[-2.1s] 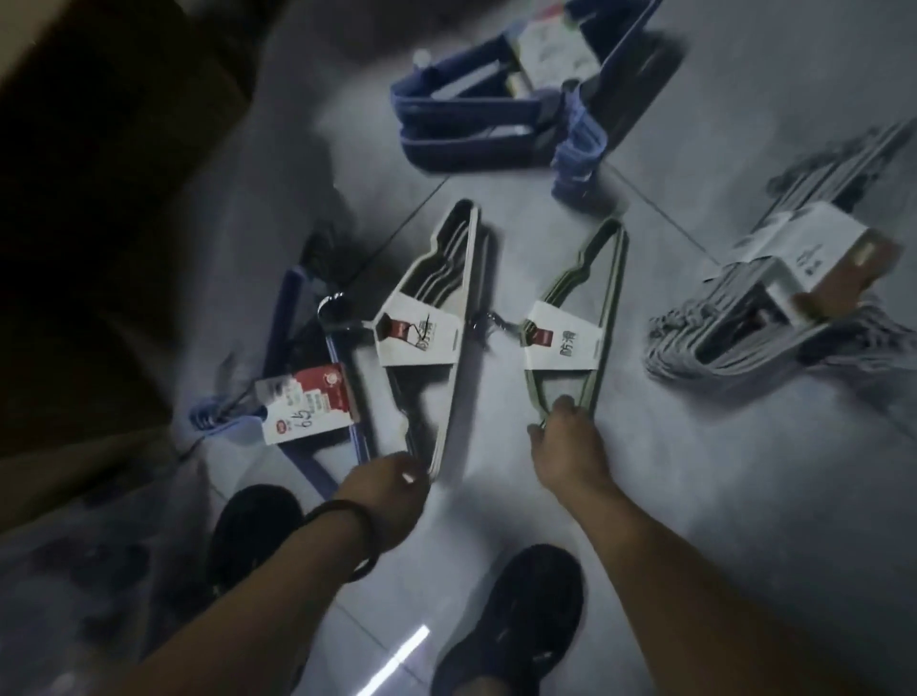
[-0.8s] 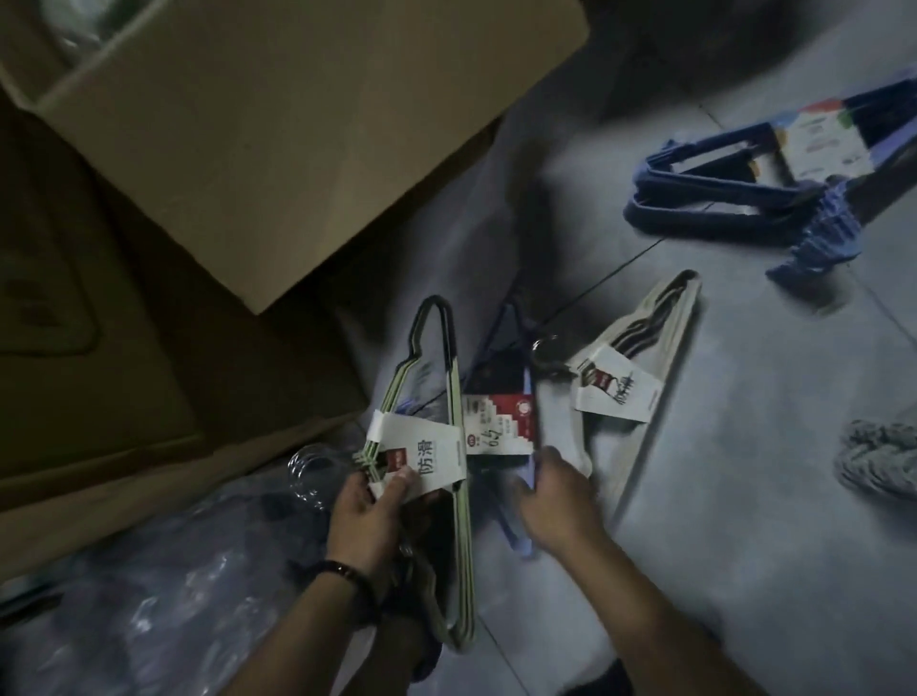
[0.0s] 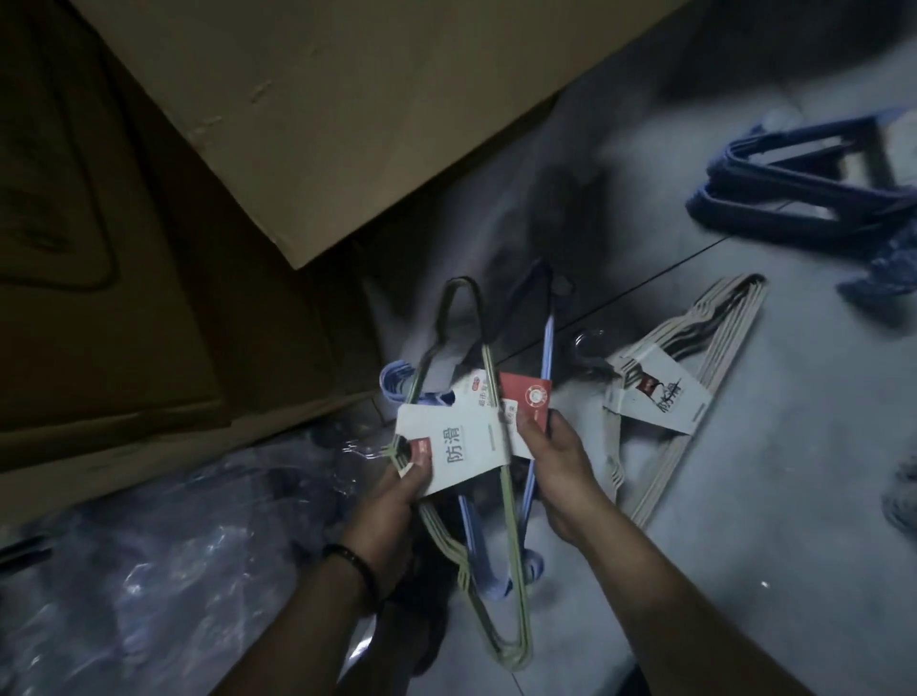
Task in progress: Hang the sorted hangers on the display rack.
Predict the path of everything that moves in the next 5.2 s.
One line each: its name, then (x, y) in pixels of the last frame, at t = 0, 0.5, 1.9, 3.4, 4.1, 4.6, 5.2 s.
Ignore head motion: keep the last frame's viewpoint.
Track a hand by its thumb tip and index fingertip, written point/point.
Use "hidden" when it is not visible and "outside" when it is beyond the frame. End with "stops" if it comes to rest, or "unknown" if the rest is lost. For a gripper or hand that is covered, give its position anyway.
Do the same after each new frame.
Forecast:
green hanger pack: (458, 448) (692, 478) hidden hidden hidden hidden hidden
blue hanger pack with red and white label: (516, 409) (845, 379) hidden hidden hidden hidden hidden
left hand: (426, 448)/(441, 443) (813, 612)/(709, 511) unknown
right hand: (515, 406)/(508, 410) outside/(797, 464) unknown

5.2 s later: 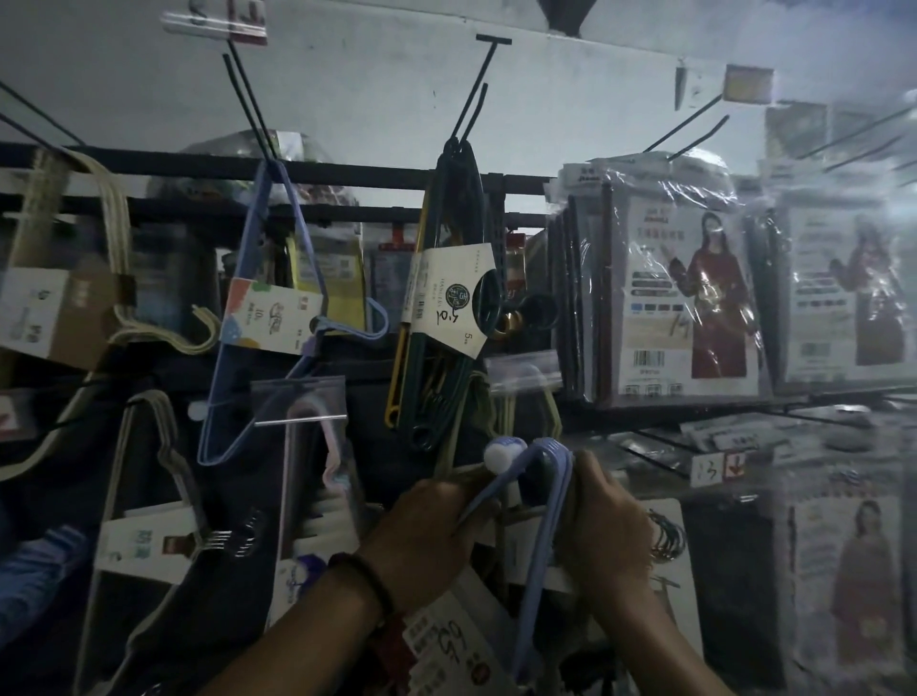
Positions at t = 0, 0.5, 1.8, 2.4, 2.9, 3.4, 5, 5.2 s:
green hanger pack: (519, 542) (515, 536) (444, 541) stops
blue hanger pack with red and white label: (466, 629) (440, 631) outside outside outside outside hidden hidden
left hand: (495, 496)/(517, 499) (452, 490)/(464, 504) outside outside outside outside unknown
right hand: (568, 483)/(568, 478) (527, 471)/(523, 458) (24, 630)/(56, 579) outside outside outside unknown

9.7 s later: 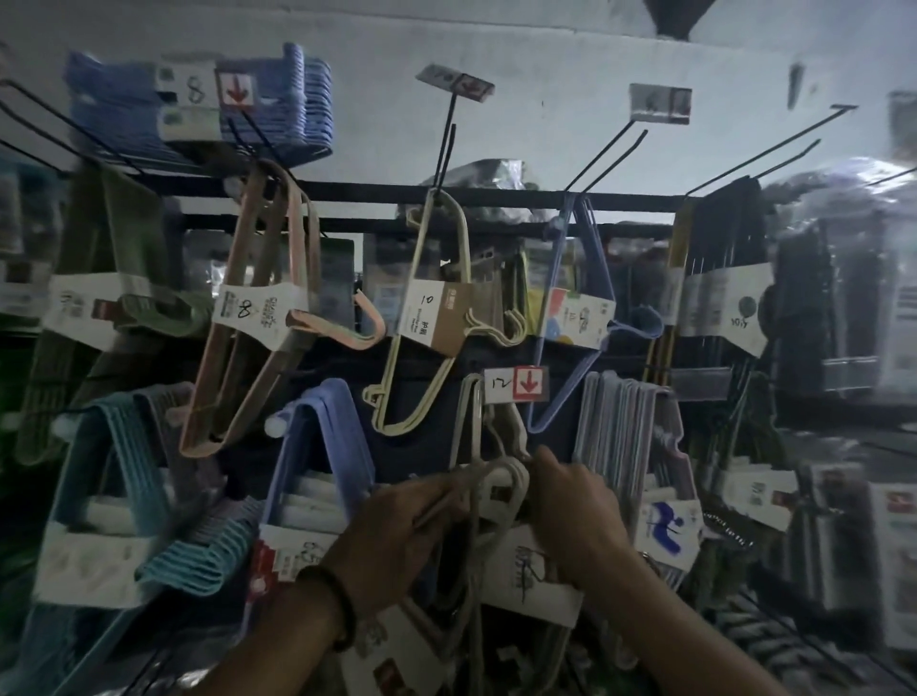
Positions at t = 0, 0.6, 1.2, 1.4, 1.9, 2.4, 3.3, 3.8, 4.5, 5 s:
cream hanger pack with marked label: (527, 574) (526, 552) (496, 502) (493, 498) (498, 485) (498, 485) (498, 485) (498, 485) hidden hidden
cream hanger pack: (398, 653) (439, 626) (447, 609) (446, 607) (490, 584) (513, 561) (506, 530) (500, 503) (444, 573) (444, 573)
left hand: (463, 503)/(485, 479) (478, 485)/(498, 446) (439, 476)/(442, 490) (437, 476)/(441, 493) (468, 449)/(470, 459) (485, 494)/(471, 437) (476, 511)/(472, 449) (478, 558)/(470, 549) outside unknown
right hand: (532, 488)/(531, 475) (532, 482)/(532, 467) (504, 450)/(502, 444) (501, 449)/(497, 442) (495, 499)/(512, 511) (532, 484)/(538, 474) (516, 453)/(519, 460) (499, 453)/(513, 445) outside unknown

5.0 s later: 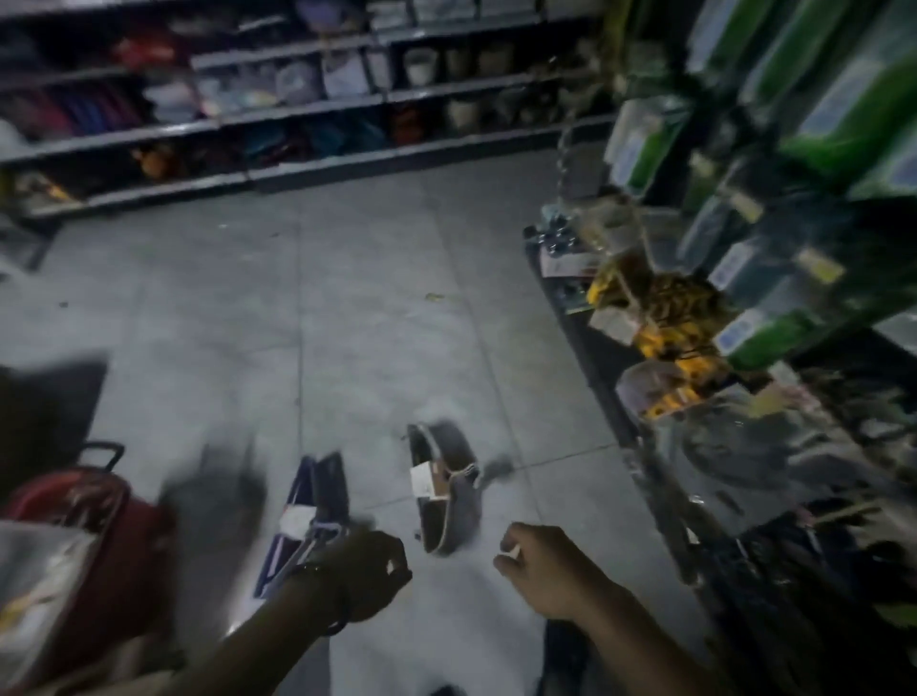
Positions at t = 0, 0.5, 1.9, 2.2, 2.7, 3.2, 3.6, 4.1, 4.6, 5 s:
grey hanger pack with brown and white label: (433, 481) (433, 481) (435, 447) (438, 394) (479, 245) (620, 244) outside hidden hidden hidden
left hand: (415, 562)/(405, 566) (411, 489)/(414, 493) (430, 451)/(426, 459) (427, 381)/(421, 393) (470, 240)/(453, 238) (656, 105)/(663, 101) unknown
right hand: (494, 555)/(503, 551) (469, 488)/(472, 493) (435, 453)/(436, 466) (440, 401)/(444, 402) (494, 207)/(507, 203) (730, 91)/(742, 123) outside unknown

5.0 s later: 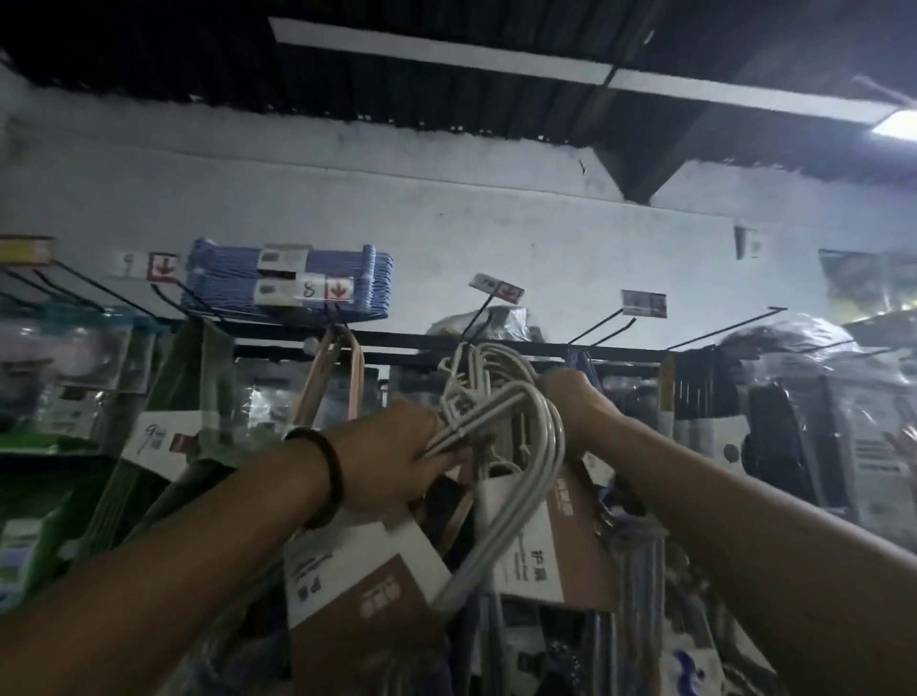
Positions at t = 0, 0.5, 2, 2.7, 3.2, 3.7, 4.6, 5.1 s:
grey hanger pack with brown and white label: (545, 534) (512, 431) (488, 441) hidden hidden hidden hidden hidden
grey hanger pack with brown and white label: (365, 596) (389, 486) (446, 495) (490, 464) (486, 455) (481, 456) (523, 472) hidden
left hand: (468, 448)/(430, 475) (468, 375)/(440, 391) (450, 386)/(452, 401) (486, 358)/(480, 380) (468, 407)/(473, 335) (464, 403)/(456, 386) outside unknown
right hand: (537, 406)/(539, 409) (517, 325)/(522, 327) (494, 385)/(498, 385) (511, 359)/(515, 361) (516, 361)/(517, 350) (502, 375)/(501, 375) (310, 558)/(318, 527) unknown

